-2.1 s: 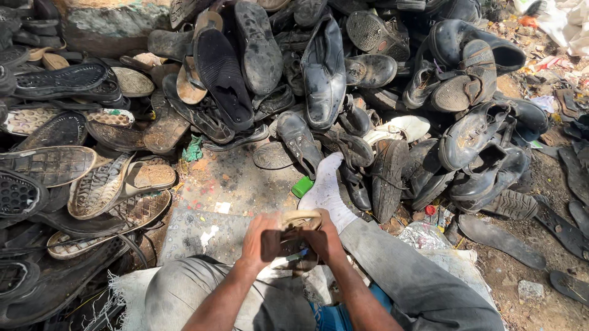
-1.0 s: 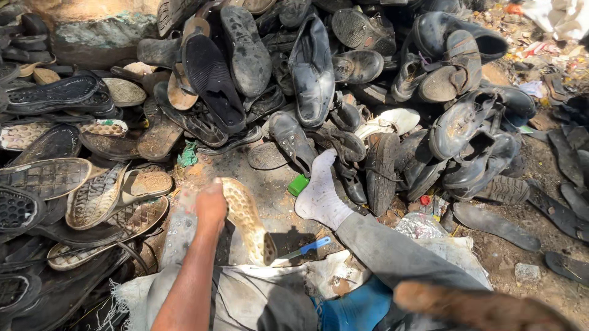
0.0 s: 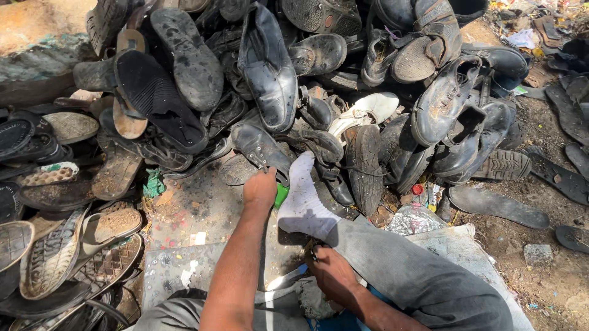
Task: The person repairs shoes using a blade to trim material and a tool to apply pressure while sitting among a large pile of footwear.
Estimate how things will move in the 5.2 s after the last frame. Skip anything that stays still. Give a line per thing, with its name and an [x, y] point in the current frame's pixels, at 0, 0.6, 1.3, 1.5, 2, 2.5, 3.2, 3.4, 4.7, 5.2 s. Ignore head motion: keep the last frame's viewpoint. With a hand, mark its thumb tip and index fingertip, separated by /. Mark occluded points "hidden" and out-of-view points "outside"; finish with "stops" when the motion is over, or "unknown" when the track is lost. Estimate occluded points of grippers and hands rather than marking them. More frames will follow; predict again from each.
blue-handled knife: [294, 273] [298, 272] [270, 257] [284, 314] [499, 143] [279, 293] [245, 265] [249, 266] [268, 270] [276, 289]
small green sharpening tool: [281, 195] [281, 195] [278, 246] [287, 294] hidden hidden hidden hidden hidden hidden
small black lace-up shoe: [260, 152] [218, 254] [221, 268] [217, 261] [224, 265] [232, 270] [232, 249] [227, 253] [261, 253] [275, 256]
left hand: [270, 176]/[270, 173] [234, 277]/[207, 266] [224, 265]/[223, 264] [224, 270]/[224, 269] [239, 272]/[239, 272] [240, 265]/[240, 262] [238, 261]/[239, 269] [237, 263]/[237, 262] [258, 263]/[257, 261] [268, 257]/[270, 255]
right hand: [319, 274]/[312, 264] [320, 273]/[314, 265] [271, 268]/[287, 255] [303, 315]/[308, 298] [455, 146]/[499, 115] [281, 296]/[286, 279] [259, 270]/[261, 265] [264, 277]/[266, 269] [269, 280]/[271, 278] [274, 296]/[273, 300]

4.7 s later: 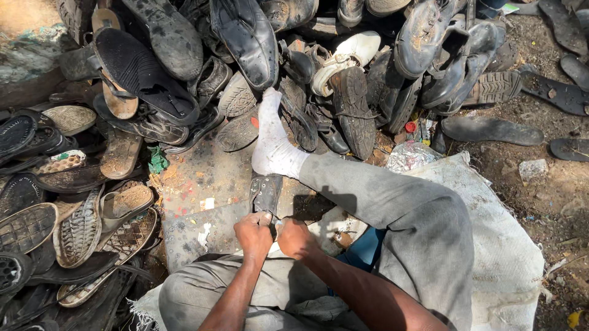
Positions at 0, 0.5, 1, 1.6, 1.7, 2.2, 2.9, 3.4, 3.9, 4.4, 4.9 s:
blue-handled knife: [278, 222] [287, 237] [284, 252] [289, 238] [292, 240] [292, 233] [292, 222] [287, 264] [297, 234] [309, 233] [288, 236]
small black lace-up shoe: [265, 198] [276, 198] [282, 201] [291, 207] [292, 207] [267, 222] [265, 210] [262, 214] [265, 205] [261, 203] [262, 213]
left hand: [268, 216]/[266, 215] [276, 210]/[278, 208] [278, 208]/[281, 205] [275, 229]/[283, 217] [283, 230]/[286, 226] [287, 199]/[285, 199] [254, 190]/[259, 193] [238, 194]/[239, 193] [272, 214]/[259, 207] [274, 204]/[260, 212] [254, 214]/[256, 220]
right hand: [281, 233]/[283, 231] [287, 245]/[287, 249] [280, 264]/[277, 268] [283, 243]/[280, 247] [291, 240]/[288, 239] [297, 212]/[298, 215] [299, 236]/[301, 238] [291, 274]/[294, 276] [299, 242]/[312, 248] [312, 244]/[315, 242] [286, 250]/[291, 248]

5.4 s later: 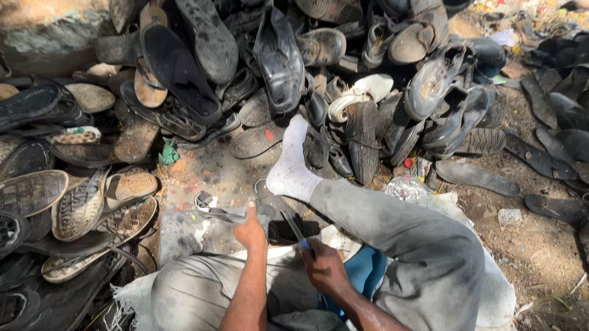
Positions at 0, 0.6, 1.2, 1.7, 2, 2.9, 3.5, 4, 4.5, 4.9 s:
blue-handled knife: [300, 236] [289, 204] [284, 225] [280, 243] [286, 241] [304, 234] [315, 212] [363, 167] [393, 170] [271, 187]
small black lace-up shoe: [262, 211] [266, 213] [262, 212] [285, 217] [285, 217] [285, 217] [282, 222] hidden hidden hidden
dusty brown shoe: [363, 142] [363, 142] [363, 142] [363, 142] [363, 142] [363, 142] [363, 142] [373, 135] [346, 161] [255, 219]
left hand: [251, 206]/[248, 211] [257, 203]/[244, 199] [259, 209]/[245, 203] [163, 230]/[159, 223] [362, 182]/[348, 173] [197, 217]/[187, 220] [285, 219]/[263, 221] [165, 204]/[164, 200] [241, 214]/[235, 207] [231, 236]/[232, 216]
right hand: [303, 248]/[306, 254] [294, 210]/[293, 207] [283, 230]/[284, 220] [287, 261]/[296, 261] [315, 258]/[319, 253] [314, 240]/[312, 230] [319, 219]/[319, 210] [357, 181]/[366, 184] [364, 175]/[374, 176] [276, 200]/[287, 196]

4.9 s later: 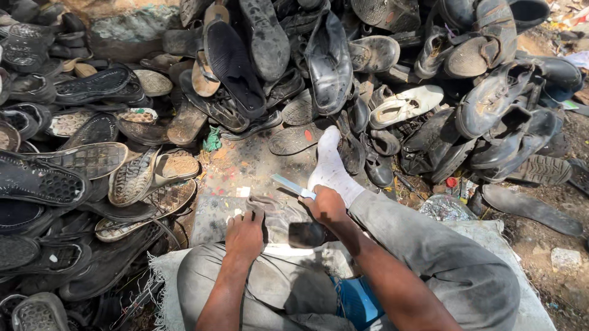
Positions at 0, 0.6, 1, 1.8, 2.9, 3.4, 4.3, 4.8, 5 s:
blue-handled knife: [299, 189] [313, 210] [307, 235] [298, 238] [320, 266] [323, 267] [343, 252] [338, 265] [336, 270]
dusty brown shoe: [281, 219] [301, 229] [297, 227] [301, 212] [329, 227] [340, 224] [359, 224] [350, 223] [338, 228]
left hand: [256, 232]/[259, 213] [281, 212]/[279, 211] [285, 234]/[284, 227] [291, 225]/[290, 224] [328, 241]/[331, 238] [316, 246]/[325, 233] [370, 220]/[367, 216] [342, 233]/[342, 229] [328, 251]/[327, 248]
right hand: [302, 203]/[313, 200] [322, 220]/[324, 226] [314, 256]/[316, 237] [306, 269]/[308, 272] [316, 272]/[316, 276] [318, 268]/[315, 272] [335, 252]/[331, 255] [334, 272]/[330, 275] [332, 272]/[329, 284]

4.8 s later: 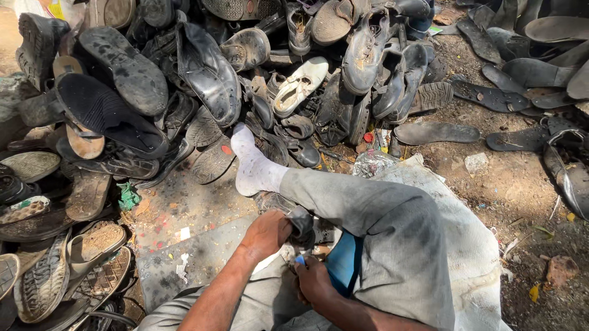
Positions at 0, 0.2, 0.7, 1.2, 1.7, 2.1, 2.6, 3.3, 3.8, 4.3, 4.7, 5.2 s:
blue-handled knife: [299, 258] [300, 262] [260, 218] [255, 232] [268, 261] [267, 235] [290, 240] [287, 239] [453, 102] hidden hidden hidden
dusty brown shoe: [288, 217] [280, 227] [238, 231] [230, 224] [245, 215] [243, 223] [254, 227] [241, 241] [242, 232] [243, 240] [251, 231] [258, 254]
left hand: [287, 228]/[287, 225] [282, 250]/[281, 248] [250, 214]/[249, 211] [234, 212]/[233, 212] [258, 232]/[226, 215] [251, 218]/[233, 230] [253, 225]/[251, 221] [223, 245]/[234, 245] [218, 242]/[196, 238] [234, 234]/[230, 234] [236, 225]/[234, 232] [239, 260]/[237, 271]
right hand: [297, 266]/[296, 271] [297, 267]/[299, 278] [262, 226]/[270, 232] [270, 263]/[274, 269] [270, 273]/[273, 274] [273, 239]/[277, 240] [289, 249]/[297, 259] [293, 250]/[293, 249] [420, 103]/[414, 112] [261, 232]/[260, 222] [278, 232]/[265, 214] [296, 273]/[286, 270]

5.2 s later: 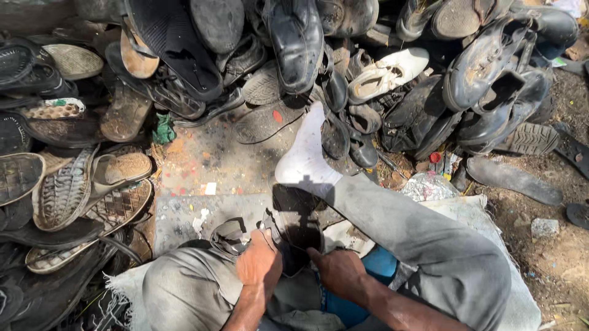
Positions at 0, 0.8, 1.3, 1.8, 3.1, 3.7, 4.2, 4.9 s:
blue-handled knife: hidden hidden [307, 241] [317, 239] [326, 215] [331, 207] [311, 214] [304, 231]
dusty brown shoe: [293, 228] [299, 221] [281, 223] [289, 223] [304, 223] hidden hidden hidden
black leather loafer: [294, 41] [294, 41] [294, 41] [294, 41] [294, 41] [294, 41] [296, 28] [259, 165]
left hand: [269, 225]/[262, 234] [251, 292]/[246, 288] [268, 194]/[260, 192] [280, 226]/[271, 191] [316, 163]/[295, 149] [54, 132]/[65, 108] [278, 73]/[274, 76] [211, 174]/[223, 188]
right hand: [318, 259]/[308, 251] [375, 284]/[380, 287] [317, 251]/[313, 248] [326, 244]/[321, 239] [330, 226]/[327, 216] [339, 219]/[335, 208] [321, 223]/[318, 213] [311, 227]/[312, 207]

